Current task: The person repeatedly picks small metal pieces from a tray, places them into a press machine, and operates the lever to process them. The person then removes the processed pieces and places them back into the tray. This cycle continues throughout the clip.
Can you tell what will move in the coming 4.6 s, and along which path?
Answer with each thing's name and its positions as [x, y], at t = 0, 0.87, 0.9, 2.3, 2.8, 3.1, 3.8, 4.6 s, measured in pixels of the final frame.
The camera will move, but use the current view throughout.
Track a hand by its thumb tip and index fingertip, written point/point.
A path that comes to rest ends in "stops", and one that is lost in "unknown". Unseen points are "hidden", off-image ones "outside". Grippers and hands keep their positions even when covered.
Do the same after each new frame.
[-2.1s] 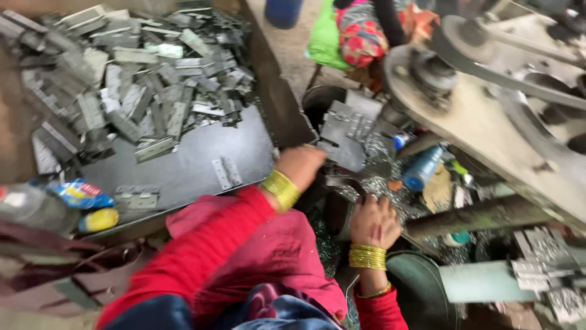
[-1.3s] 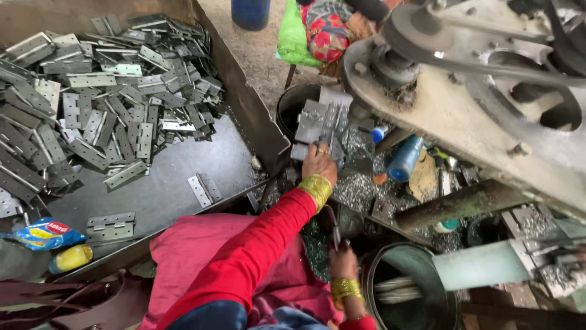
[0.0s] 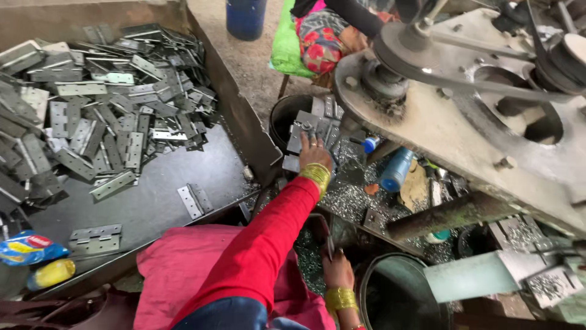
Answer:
dark metal press lever: [329, 244] [346, 214] [344, 214] [331, 235] [337, 229] [328, 239] [342, 231] [333, 202]
steel hinge: [325, 134] [320, 158] [321, 163] [323, 157] [324, 134] [320, 138] [325, 133] [325, 133]
left hand: [324, 158]/[320, 148] [317, 175]/[320, 162] [317, 178]/[322, 166] [321, 172]/[319, 165] [322, 164]/[316, 164] [325, 161]/[323, 153] [285, 182]/[288, 173] [205, 197]/[205, 190]
right hand: [328, 247]/[335, 253] [345, 217]/[362, 209] [344, 214]/[360, 207] [327, 245]/[336, 244] [330, 241]/[340, 241] [324, 249]/[335, 253] [335, 243]/[351, 244] [333, 214]/[346, 214]

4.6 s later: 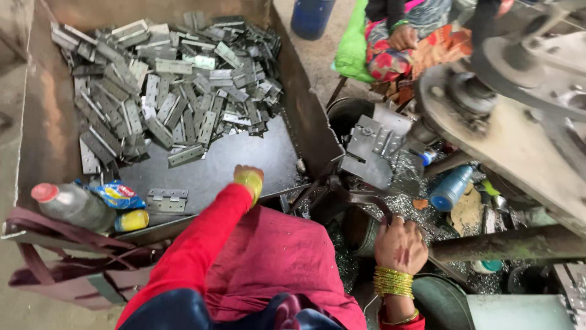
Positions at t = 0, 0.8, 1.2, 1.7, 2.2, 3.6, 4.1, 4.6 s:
dark metal press lever: [385, 209] [392, 197] [381, 217] [377, 228] [362, 246] [367, 247] [384, 226] [380, 213]
steel hinge: hidden [373, 178] [377, 175] [379, 166] [380, 162] [383, 141] [381, 155] [379, 169]
left hand: [258, 181]/[258, 176] [352, 188]/[350, 173] [372, 187]/[366, 187] [374, 186]/[366, 180] [373, 177]/[372, 167] [375, 165]/[376, 154] [383, 183]/[390, 176] [374, 185]/[371, 183]
right hand: [384, 221]/[396, 223] [387, 207]/[407, 191] [386, 231]/[385, 234] [373, 239]/[384, 234] [358, 256]/[367, 256] [361, 256]/[370, 258] [381, 235]/[391, 233] [372, 226]/[391, 222]

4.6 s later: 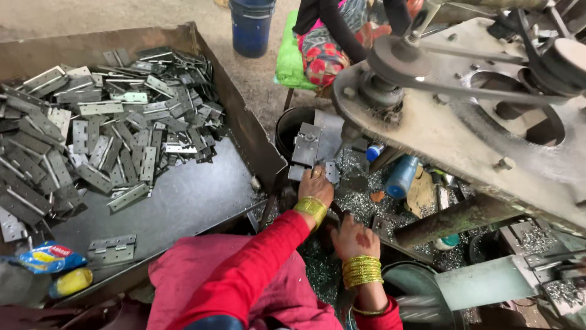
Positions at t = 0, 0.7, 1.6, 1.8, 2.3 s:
dark metal press lever: [338, 214] [336, 251] [336, 250] [344, 236] [358, 240]
steel hinge: [327, 171] [323, 163] [327, 148] [330, 144] [333, 143]
left hand: [329, 188]/[326, 186] [328, 180]/[324, 177] [331, 166]/[327, 160] [331, 166]/[326, 159] [293, 195]/[295, 184]
right hand: [332, 228]/[350, 220] [333, 264]/[346, 259] [334, 256]/[341, 259] [342, 254]/[350, 258] [353, 251]/[360, 253]

